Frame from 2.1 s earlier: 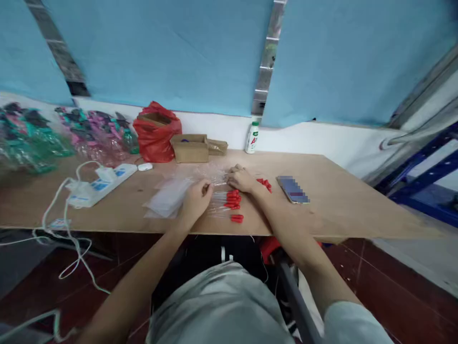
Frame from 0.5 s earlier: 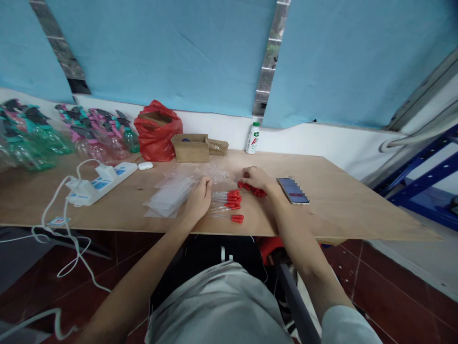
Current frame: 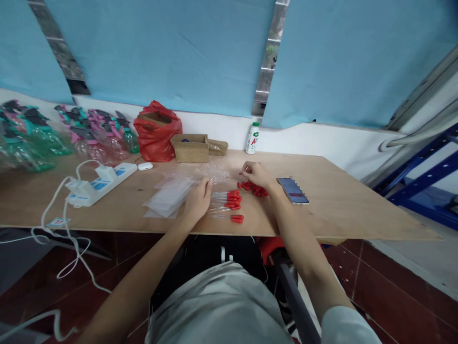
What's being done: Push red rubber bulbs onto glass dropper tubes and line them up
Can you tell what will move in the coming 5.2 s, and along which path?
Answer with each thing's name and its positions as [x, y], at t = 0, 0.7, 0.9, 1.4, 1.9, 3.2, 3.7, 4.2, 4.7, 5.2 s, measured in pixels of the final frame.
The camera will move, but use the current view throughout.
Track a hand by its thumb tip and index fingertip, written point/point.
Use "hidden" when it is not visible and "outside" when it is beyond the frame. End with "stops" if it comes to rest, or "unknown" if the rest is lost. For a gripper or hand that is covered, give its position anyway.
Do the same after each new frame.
red rubber bulb: [241, 173] [223, 177] [223, 178] [223, 180] [223, 183] [223, 186] [225, 178] [223, 181] [221, 180] [226, 177]
left hand: [211, 183]/[213, 188] [215, 184]/[219, 185] [215, 183]/[220, 184] [217, 185]/[222, 184] [217, 187]/[222, 184] [218, 187]/[222, 189] [215, 184]/[219, 187] [217, 186]/[220, 186] [216, 184]/[217, 182] [213, 181]/[213, 183]
right hand: [243, 173]/[242, 173] [223, 182]/[221, 179] [222, 183]/[221, 179] [223, 184]/[222, 181] [223, 186]/[222, 182] [221, 189]/[221, 187] [222, 181]/[220, 179] [224, 185]/[222, 182] [223, 183]/[221, 180] [224, 180]/[222, 176]

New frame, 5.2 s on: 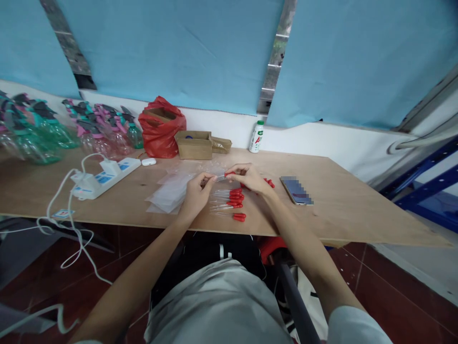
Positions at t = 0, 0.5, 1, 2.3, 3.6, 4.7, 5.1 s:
clear glass dropper tube: [218, 177] [218, 179] [218, 179] [210, 174] stops
red rubber bulb: [229, 175] [229, 177] [228, 178] [221, 174] stops
left hand: [215, 178]/[216, 180] [218, 179]/[218, 183] [218, 180]/[218, 184] [183, 165]/[198, 178] stops

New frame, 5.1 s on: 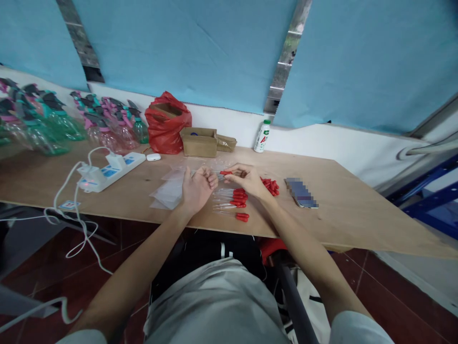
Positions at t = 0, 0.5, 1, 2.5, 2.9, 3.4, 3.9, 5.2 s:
left hand: [187, 162]/[203, 175] [188, 164]/[203, 177] [188, 163]/[203, 176] [189, 165]/[204, 177] [185, 163]/[203, 173] [186, 162]/[208, 170] [188, 162]/[205, 177] [220, 183]/[219, 186]

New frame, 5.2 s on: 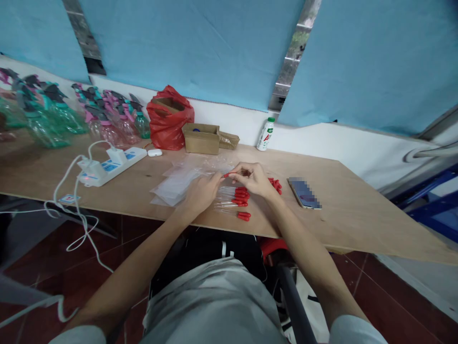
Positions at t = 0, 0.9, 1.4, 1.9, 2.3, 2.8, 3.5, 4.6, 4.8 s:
clear glass dropper tube: [220, 178] [219, 172] [220, 177] [219, 177] [221, 178] [221, 178] [221, 176] [217, 168] [217, 169]
left hand: [222, 181]/[221, 184] [221, 175]/[224, 179] [222, 180]/[226, 179] [222, 179]/[225, 179] [224, 179]/[228, 182] [224, 179]/[226, 184] [224, 178]/[226, 179] [198, 157]/[210, 169] [196, 158]/[210, 171]
right hand: [229, 176]/[229, 177] [228, 167]/[228, 168] [227, 179]/[222, 178] [227, 179]/[221, 176] [231, 176]/[222, 176] [233, 175]/[223, 177] [233, 173]/[229, 169] stops

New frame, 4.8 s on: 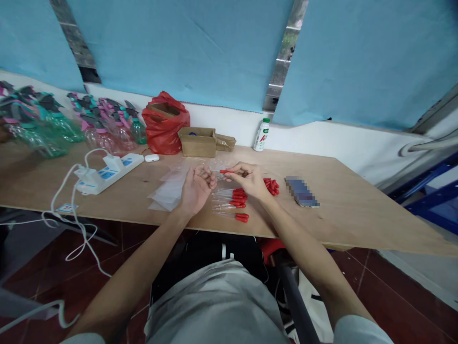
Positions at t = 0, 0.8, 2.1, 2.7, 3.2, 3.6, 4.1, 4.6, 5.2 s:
clear glass dropper tube: [213, 172] [212, 171] [217, 173] [224, 185] hidden hidden hidden hidden hidden
red rubber bulb: [224, 172] [222, 170] [227, 173] [237, 185] hidden hidden hidden hidden hidden
clear glass dropper tube: hidden hidden hidden hidden hidden [232, 174] [222, 179] stops
left hand: [192, 162]/[206, 174] [193, 162]/[206, 173] [208, 166]/[213, 174] [207, 174]/[210, 173] [217, 181]/[220, 181] [215, 181]/[220, 180] [224, 184]/[228, 183] [219, 181]/[223, 181] [222, 182]/[224, 185]
right hand: [226, 176]/[227, 174] [226, 173]/[224, 172] [230, 175]/[230, 175] [237, 183]/[236, 184] [234, 174]/[233, 178] [239, 178]/[237, 179] [227, 181]/[226, 180] [240, 178]/[246, 178] [244, 181]/[240, 178]

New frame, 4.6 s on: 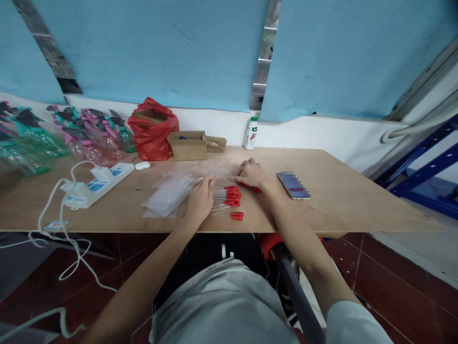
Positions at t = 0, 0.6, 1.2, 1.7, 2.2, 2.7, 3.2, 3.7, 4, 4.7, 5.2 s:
red rubber bulb: hidden [237, 178] [219, 178] [221, 179] [222, 182] [224, 182] [224, 177] [226, 178] [225, 179] [228, 174] [222, 174]
left hand: [212, 183]/[216, 183] [214, 184]/[217, 187] [214, 183]/[217, 187] [216, 184]/[219, 184] [217, 185]/[221, 186] [219, 186]/[222, 190] [216, 184]/[220, 186] [217, 183]/[221, 185] [217, 183]/[222, 185] [202, 172]/[217, 177] [184, 166]/[211, 176]
right hand: [233, 179]/[239, 178] [237, 181]/[233, 178] [220, 182]/[217, 173] [221, 182]/[220, 179] [220, 184]/[221, 181] [223, 187]/[221, 184] [226, 180]/[223, 178] [226, 182]/[222, 178] [226, 183]/[223, 180] [226, 178]/[224, 175] [222, 177]/[220, 173]

